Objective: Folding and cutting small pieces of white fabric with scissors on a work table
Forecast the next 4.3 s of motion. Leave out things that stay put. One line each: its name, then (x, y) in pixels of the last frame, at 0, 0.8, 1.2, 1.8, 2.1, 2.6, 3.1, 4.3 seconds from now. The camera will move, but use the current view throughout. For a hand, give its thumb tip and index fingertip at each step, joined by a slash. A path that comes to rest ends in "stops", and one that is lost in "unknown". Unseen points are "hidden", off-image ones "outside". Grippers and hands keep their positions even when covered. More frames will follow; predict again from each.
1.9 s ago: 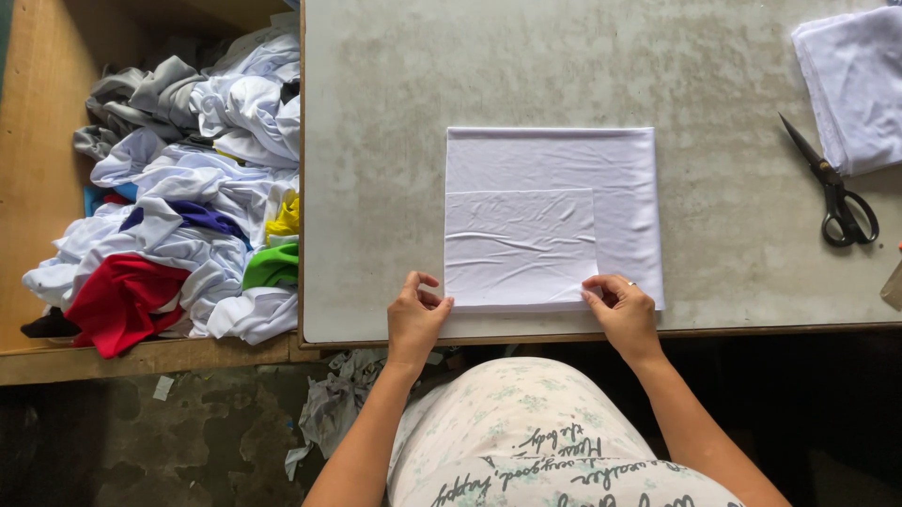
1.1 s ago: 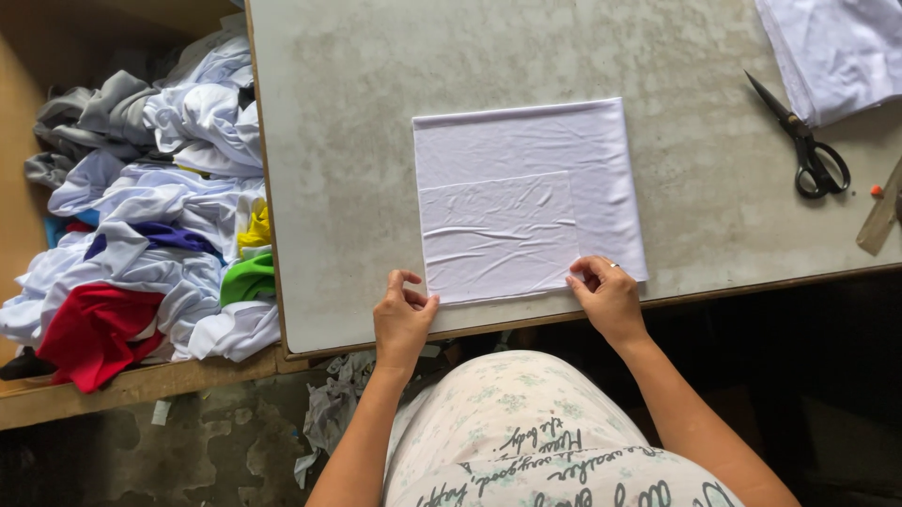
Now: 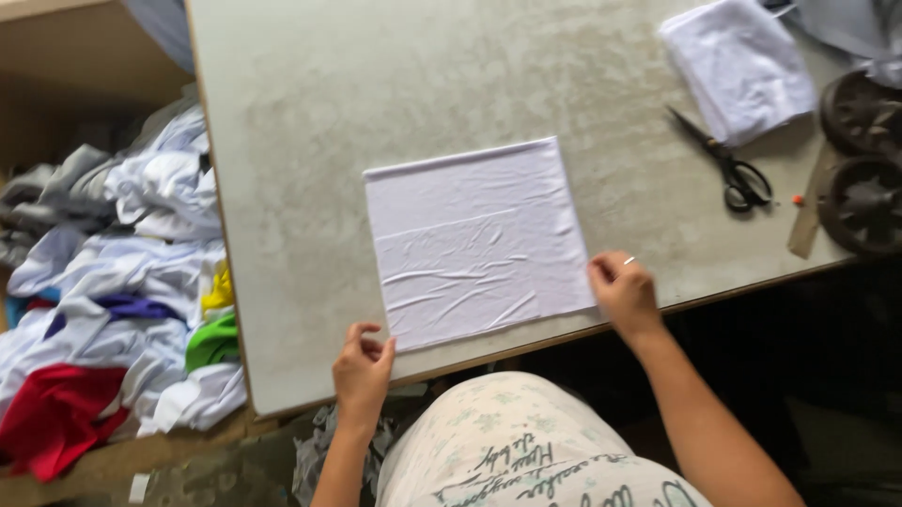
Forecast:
black scissors: (727, 165) (681, 307) (582, 369) (555, 351) (557, 355) (551, 333) (548, 315) (531, 256)
left hand: (392, 341)/(380, 332) (506, 298)/(480, 240) (513, 305)/(495, 237) (513, 304)/(493, 235) (515, 303)/(493, 234) (514, 306)/(493, 234) (515, 306)/(493, 233) (509, 309)/(487, 234)
right hand: (595, 265)/(597, 263) (680, 337)/(671, 346) (600, 404)/(588, 431) (552, 385)/(562, 407) (555, 396)/(562, 417) (541, 361)/(551, 396) (537, 344)/(552, 379) (515, 288)/(533, 325)

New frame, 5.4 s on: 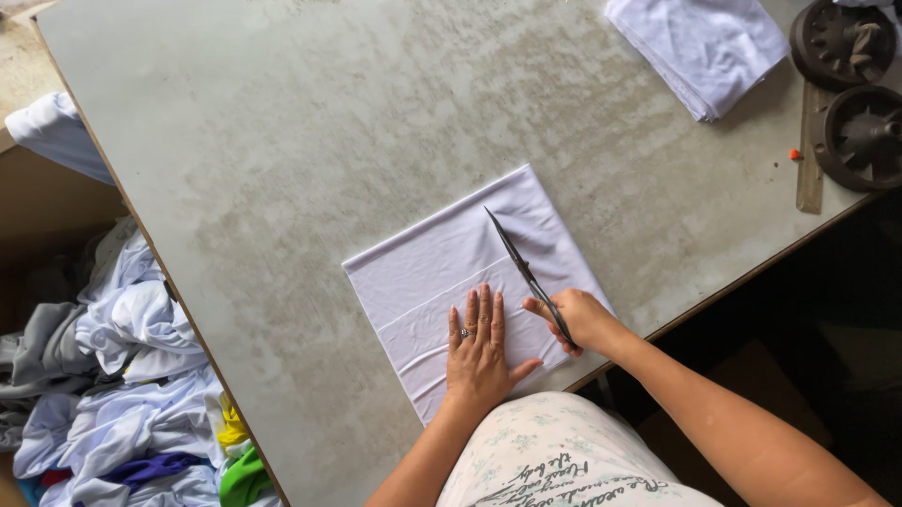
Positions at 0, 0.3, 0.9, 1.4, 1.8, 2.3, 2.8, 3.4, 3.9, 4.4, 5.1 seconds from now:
black scissors: (533, 282) (524, 269) (522, 257) (602, 245) (578, 227) (571, 237) (554, 246) (533, 257) (522, 265) (502, 275) (462, 298)
left hand: (542, 365)/(498, 294) (543, 365)/(499, 294) (545, 364)/(499, 292) (535, 343)/(477, 313) (548, 309)/(474, 321) (551, 311)/(475, 321) (551, 309)/(475, 320) (553, 309)/(472, 322) (498, 317)/(420, 342) (489, 315)/(409, 342) (488, 315)/(407, 342)
right hand: (521, 300)/(554, 334) (514, 286)/(546, 322) (513, 273)/(543, 304) (620, 255)/(661, 261) (615, 231)/(638, 204) (608, 241)/(631, 211) (590, 250)/(615, 219) (570, 258)/(595, 231) (558, 271)/(580, 242) (538, 280)/(562, 253) (497, 299)/(522, 270)

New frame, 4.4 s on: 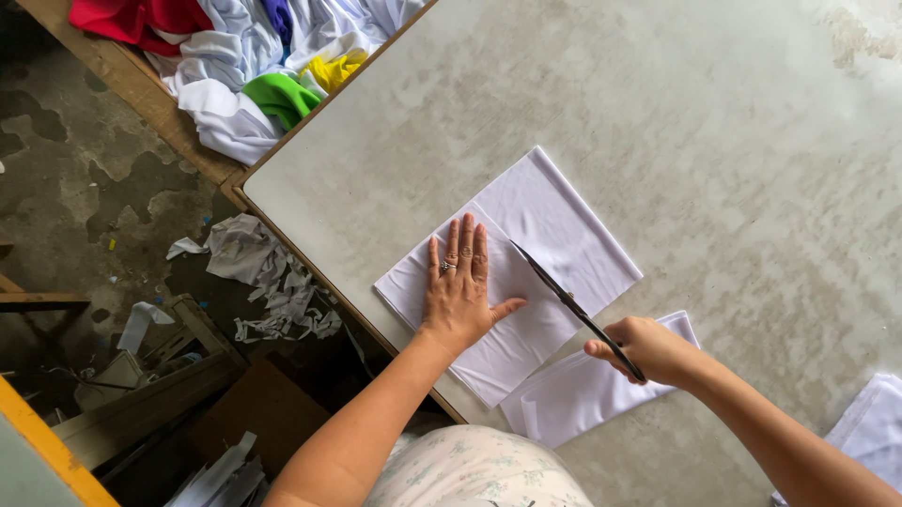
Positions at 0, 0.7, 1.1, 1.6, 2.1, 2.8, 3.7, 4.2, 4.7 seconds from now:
black scissors: (581, 313) (549, 276) (544, 270) (594, 283) (704, 489) (692, 492) stops
small wrinkled white fabric piece: (478, 303) (478, 303) (478, 303) (478, 303) (468, 297) (379, 199) stops
left hand: (527, 307)/(481, 228) (527, 306)/(481, 227) (530, 306)/(482, 227) (482, 268)/(436, 214) (413, 245)/(398, 240) (478, 215)/(480, 216) (541, 370)/(531, 354) (525, 388)/(527, 374) (522, 385)/(526, 369)
right hand: (580, 351)/(619, 371) (552, 312)/(591, 333) (544, 306)/(583, 327) (590, 322)/(622, 348) (665, 495)/outside (536, 407)/(545, 410) (527, 413)/(532, 422) (527, 412)/(534, 424) (556, 438)/(560, 445)

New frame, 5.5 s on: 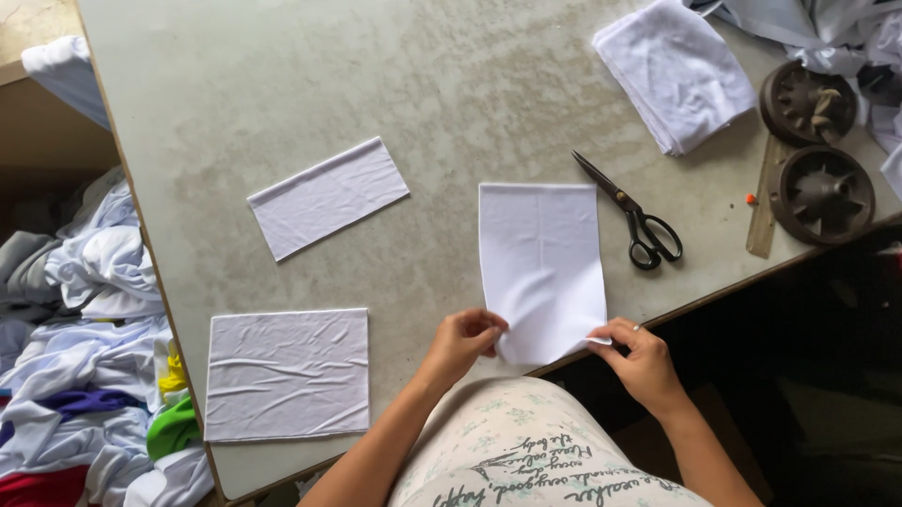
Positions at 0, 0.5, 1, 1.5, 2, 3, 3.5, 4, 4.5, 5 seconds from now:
narrow folded white fabric strip: (543, 270) (527, 279) (374, 490) hidden hidden hidden hidden hidden hidden hidden
left hand: (499, 333)/(504, 326) (455, 319)/(435, 277) outside (218, 506)/outside (374, 283)/(320, 254) (307, 305)/(269, 266) (318, 437)/(302, 436) (309, 447)/(293, 441) (303, 440)/(289, 428) (264, 422)/(259, 416)
right hand: (593, 348)/(589, 340) (545, 291)/(555, 243) (375, 456)/(353, 447) (368, 467)/(361, 459) (546, 325)/(546, 317) (487, 273)/(480, 270) (347, 438)/(344, 421) (339, 429)/(343, 417) (348, 436)/(343, 415) (332, 430)/(338, 420)

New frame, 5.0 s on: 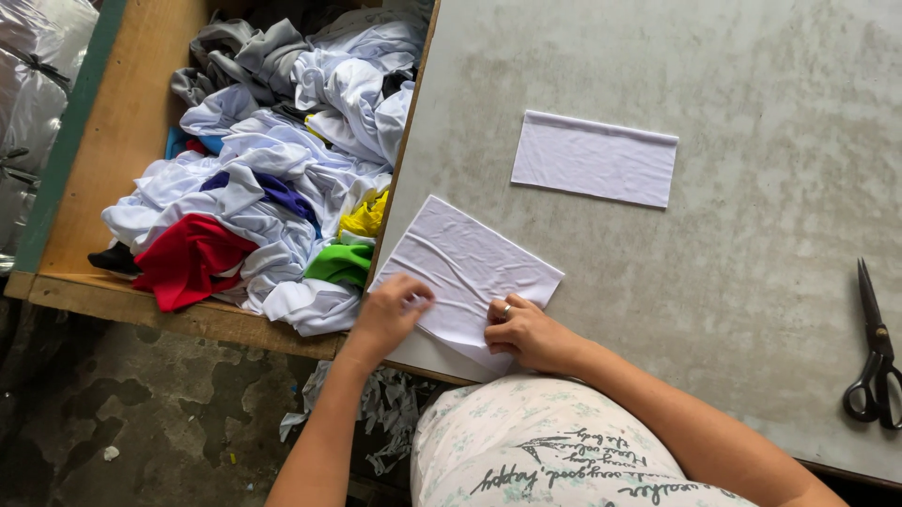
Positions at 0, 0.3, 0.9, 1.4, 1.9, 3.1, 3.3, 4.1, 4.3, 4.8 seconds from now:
small wrinkled white fabric piece: (468, 276) (542, 285) (649, 319) stops
folded white fabric panel: (476, 352) (464, 294) (493, 295) (489, 290) (595, 333) outside outside stops
left hand: (430, 306)/(430, 298) (395, 251)/(387, 244) (451, 275)/(445, 259) (456, 267)/(439, 244) (634, 286)/(650, 279) outside (748, 149)/(761, 143) (611, 194)/(611, 187) (609, 196)/(609, 189) (587, 190)/(596, 174)
right hand: (487, 352)/(498, 348) (625, 305)/(620, 306) (595, 338)/(593, 340) (581, 340)/(580, 345) (628, 298)/(648, 229) outside outside (644, 212)/(656, 193) (642, 206)/(652, 197) (650, 176)/(658, 176)

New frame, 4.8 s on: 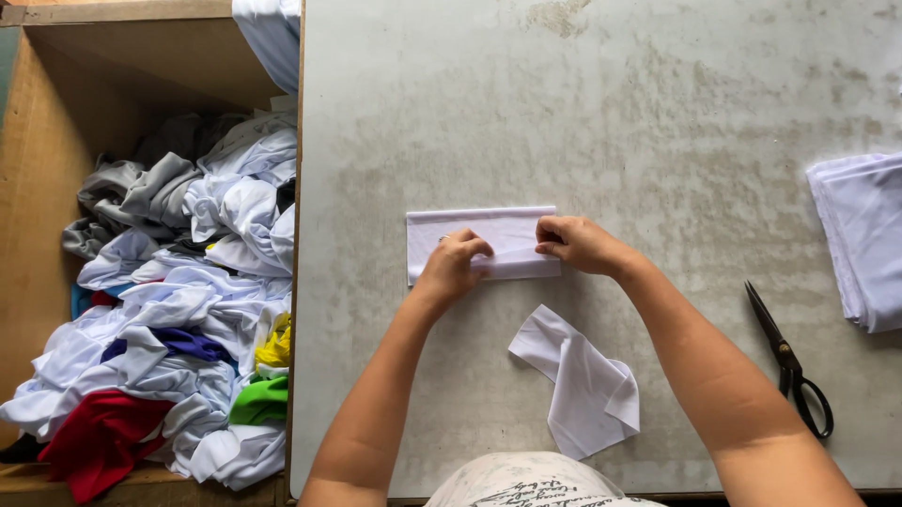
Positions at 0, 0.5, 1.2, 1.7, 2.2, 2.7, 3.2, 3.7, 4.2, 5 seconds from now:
small wrinkled white fabric piece: (581, 383) (581, 383) (581, 383) (581, 383) (581, 383) (581, 383) (581, 383) (578, 375) (648, 381) (506, 413)
folded white fabric rectangle: (482, 244) (484, 219) (480, 220) (478, 220) (487, 239) (460, 146) (446, 247) (442, 290) (433, 333) (433, 333)
left hand: (487, 275)/(490, 259) (436, 248)/(438, 239) (435, 278)/(432, 274) (444, 288)/(431, 266) (406, 217)/(404, 208) (359, 149)/(354, 138) (387, 323)/(384, 320) (455, 332)/(429, 287) (479, 385)/(453, 332) (479, 410)/(487, 393)
right hand: (540, 252)/(547, 250) (553, 232)/(545, 220) (546, 274)/(556, 268) (548, 253)/(551, 251) (582, 200)/(572, 199) (563, 138)/(568, 129) (521, 306)/(520, 305) (590, 377)/(597, 353) (620, 407)/(639, 402) (502, 417)/(520, 414)

